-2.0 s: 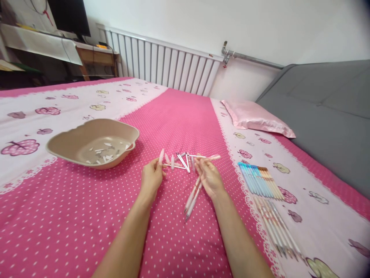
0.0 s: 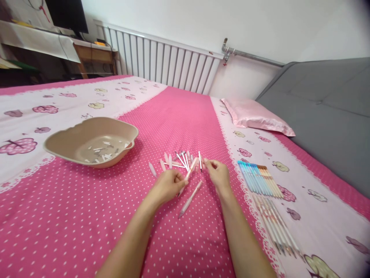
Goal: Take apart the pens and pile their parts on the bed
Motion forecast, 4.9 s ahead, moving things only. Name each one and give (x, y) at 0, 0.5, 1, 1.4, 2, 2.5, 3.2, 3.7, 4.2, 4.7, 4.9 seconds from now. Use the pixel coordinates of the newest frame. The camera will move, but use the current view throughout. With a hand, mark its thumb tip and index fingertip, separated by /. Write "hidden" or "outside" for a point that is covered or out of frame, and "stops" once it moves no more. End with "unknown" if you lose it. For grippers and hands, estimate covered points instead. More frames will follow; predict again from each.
pink and white pen: (188, 175) (196, 162) (199, 161) (199, 162) (199, 161) (204, 156) stops
left hand: (189, 181)/(183, 186) (192, 179)/(187, 173) (191, 174)/(189, 177) (197, 177)/(191, 180) (185, 162)/(192, 176) (188, 163)/(189, 174) (184, 159)/(188, 175) (191, 167)/(186, 164) (191, 166)/(184, 159) (178, 155)/(183, 177) (177, 155)/(181, 175)
right hand: (204, 159)/(202, 163) (193, 162)/(193, 165) (194, 163)/(196, 167) (194, 164)/(195, 165) (201, 160)/(197, 157) (203, 157)/(199, 155) (203, 156)/(200, 154) (205, 156)/(201, 154) (206, 155)/(202, 153) (208, 154)/(203, 153) (214, 151)/(210, 151)

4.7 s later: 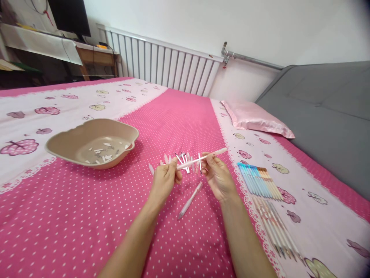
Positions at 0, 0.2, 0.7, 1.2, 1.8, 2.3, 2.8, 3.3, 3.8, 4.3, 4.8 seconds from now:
pink and white pen: (191, 200) (191, 200) (191, 200) (191, 200) (191, 199) (183, 165) (200, 163) (201, 162) (204, 163) (203, 160) (203, 159)
left hand: (178, 157)/(183, 179) (177, 156)/(181, 176) (185, 167)/(181, 176) (165, 164)/(165, 160) (192, 197)/(183, 198) (185, 177)/(182, 182) (191, 177)/(186, 172) (192, 172)/(189, 176) (192, 168)/(196, 183) (193, 170)/(189, 166) (193, 169)/(187, 165)
right hand: (207, 156)/(203, 155) (214, 153)/(209, 153) (212, 155)/(211, 154) (198, 162)/(196, 161) (206, 168)/(207, 169) (203, 159)/(201, 166) (195, 162)/(194, 163) (197, 160)/(194, 164) (202, 160)/(198, 162) (203, 157)/(198, 156) (203, 157)/(198, 156)

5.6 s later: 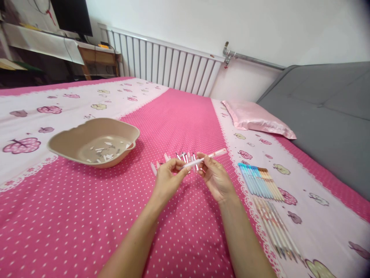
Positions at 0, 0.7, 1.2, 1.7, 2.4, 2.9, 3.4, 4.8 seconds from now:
pink and white pen: (204, 159) (204, 159) (206, 155) (218, 157) (205, 162) hidden hidden hidden
left hand: (191, 166)/(188, 169) (192, 167)/(189, 170) (178, 157)/(182, 174) (170, 161)/(169, 163) (171, 165)/(169, 163) (161, 180)/(157, 170) outside/(145, 256) (131, 272)/(138, 264)
right hand: (205, 156)/(200, 155) (204, 157)/(199, 155) (211, 154)/(205, 152) (216, 154)/(215, 154) (200, 164)/(200, 172) (220, 181)/(229, 174) (261, 221)/(274, 219) unknown

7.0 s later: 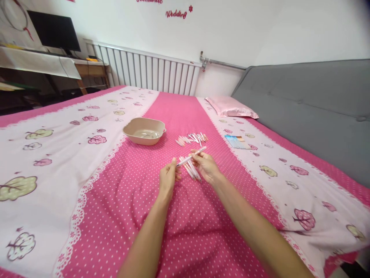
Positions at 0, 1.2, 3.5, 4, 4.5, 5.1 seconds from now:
pale pink pen: (191, 157) (191, 157) (198, 137) hidden hidden hidden
pale pink pen: hidden hidden (193, 168) (193, 168) (196, 159) (185, 155)
left hand: (179, 159)/(181, 168) (177, 160)/(181, 172) (182, 171)/(180, 169) (182, 175)/(182, 172) unknown
right hand: (190, 155)/(192, 152) (192, 156)/(193, 150) (195, 132)/(194, 135) (191, 163)/(191, 164) (192, 157)/(196, 159) (178, 159)/(185, 159)

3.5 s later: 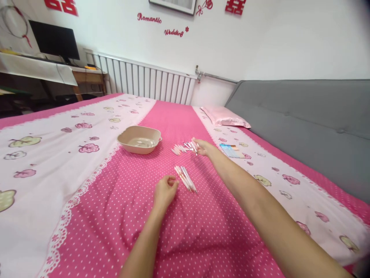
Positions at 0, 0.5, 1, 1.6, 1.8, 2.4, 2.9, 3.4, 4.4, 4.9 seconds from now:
pale pink pen: (190, 178) (190, 179) (193, 170) (182, 167) (182, 167) (185, 164) (187, 161) (186, 161) (184, 163) (186, 160)
right hand: (192, 141)/(191, 144) (188, 173)/(187, 174) (189, 167)/(193, 169) (174, 170)/(182, 169) (175, 169)/(181, 168) (183, 164)/(185, 157) (185, 161)/(186, 155) (185, 159)/(185, 153) (184, 161)/(185, 155) (189, 154)/(190, 149)

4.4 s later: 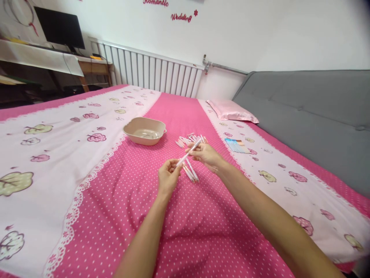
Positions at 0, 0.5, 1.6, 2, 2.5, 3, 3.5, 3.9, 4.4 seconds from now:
pale pink pen: (188, 153) (191, 149) (188, 166) (202, 139) hidden hidden hidden hidden hidden
pale pink pen: hidden hidden hidden (192, 169) (191, 169) (184, 160) (184, 157) (184, 154) (186, 150)
left hand: (184, 163)/(181, 163) (177, 159)/(181, 171) (190, 169)/(185, 174) (183, 169)/(181, 173) (182, 172)/(181, 174) (186, 170)/(183, 170) (184, 163)/(188, 173) (185, 165)/(176, 163) (179, 161)/(177, 162)
right hand: (187, 153)/(189, 146) (193, 146)/(194, 141) (183, 161)/(183, 165) (200, 135)/(197, 140) (187, 165)/(187, 166) (181, 161)/(184, 161) (180, 157)/(184, 159) (183, 153)/(182, 150) (185, 151)/(183, 148)

